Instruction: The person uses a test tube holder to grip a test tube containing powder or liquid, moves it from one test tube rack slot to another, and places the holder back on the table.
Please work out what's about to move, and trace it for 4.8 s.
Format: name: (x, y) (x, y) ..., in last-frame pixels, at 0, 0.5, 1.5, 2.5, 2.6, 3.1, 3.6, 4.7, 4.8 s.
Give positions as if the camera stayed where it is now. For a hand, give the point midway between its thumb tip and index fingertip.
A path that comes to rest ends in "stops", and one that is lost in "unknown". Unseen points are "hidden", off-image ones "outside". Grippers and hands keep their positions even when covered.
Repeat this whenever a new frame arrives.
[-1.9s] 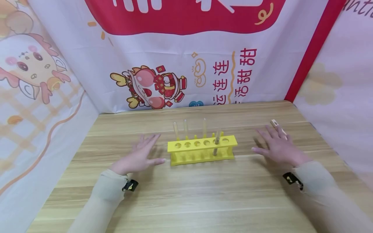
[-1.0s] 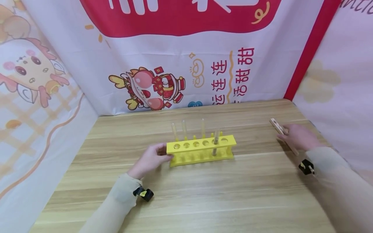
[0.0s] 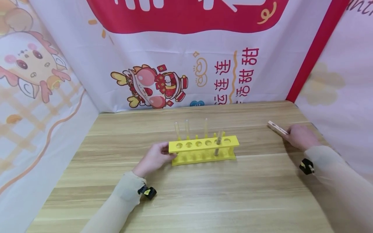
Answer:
wooden test tube holder: (282, 132) (271, 118) (241, 123) (237, 127) (237, 127) (236, 128) (235, 130) (230, 139) (230, 139)
right hand: (281, 136) (270, 122) (246, 127) (241, 131) (242, 131) (241, 131) (239, 133) (234, 142) (234, 142)

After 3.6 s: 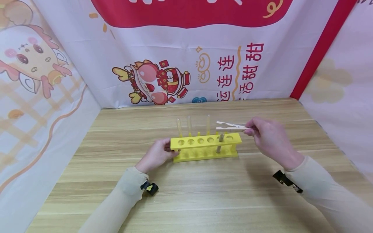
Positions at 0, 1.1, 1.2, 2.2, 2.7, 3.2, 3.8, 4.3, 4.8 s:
wooden test tube holder: (238, 127) (233, 137) (233, 137) (233, 138) (233, 136) (235, 132) (236, 129) (237, 124) (238, 119)
glass test tube with brown powder: (221, 137) (221, 137) (221, 137) (220, 138) (220, 136) (221, 132) (222, 128) (223, 124) (223, 120)
right hand: (242, 131) (236, 140) (236, 140) (236, 139) (236, 137) (237, 134) (239, 131) (241, 127) (242, 122)

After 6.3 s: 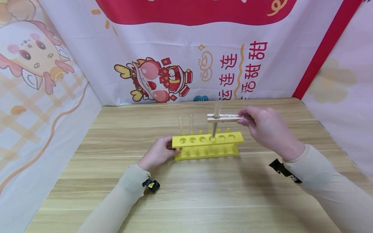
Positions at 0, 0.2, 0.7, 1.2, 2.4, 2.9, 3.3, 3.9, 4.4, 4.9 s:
wooden test tube holder: (231, 118) (231, 118) (229, 121) (227, 125) (225, 134) (225, 136) (225, 136) (225, 136) (226, 134) (227, 130)
glass test tube with brown powder: (216, 118) (216, 119) (214, 122) (213, 125) (212, 134) stops
right hand: (235, 119) (234, 120) (231, 124) (230, 128) (227, 136) (227, 137) (227, 137) (228, 137) (229, 135) (231, 131)

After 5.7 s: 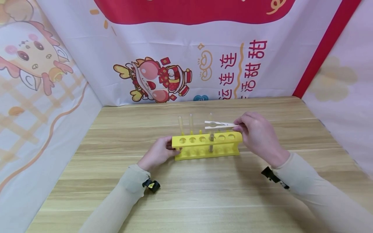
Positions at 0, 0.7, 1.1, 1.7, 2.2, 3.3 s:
wooden test tube holder: (227, 125) (231, 119) (240, 113) (254, 114) (261, 119) (269, 126)
right hand: (232, 126) (235, 120) (242, 117) (254, 119) (261, 123) (268, 131)

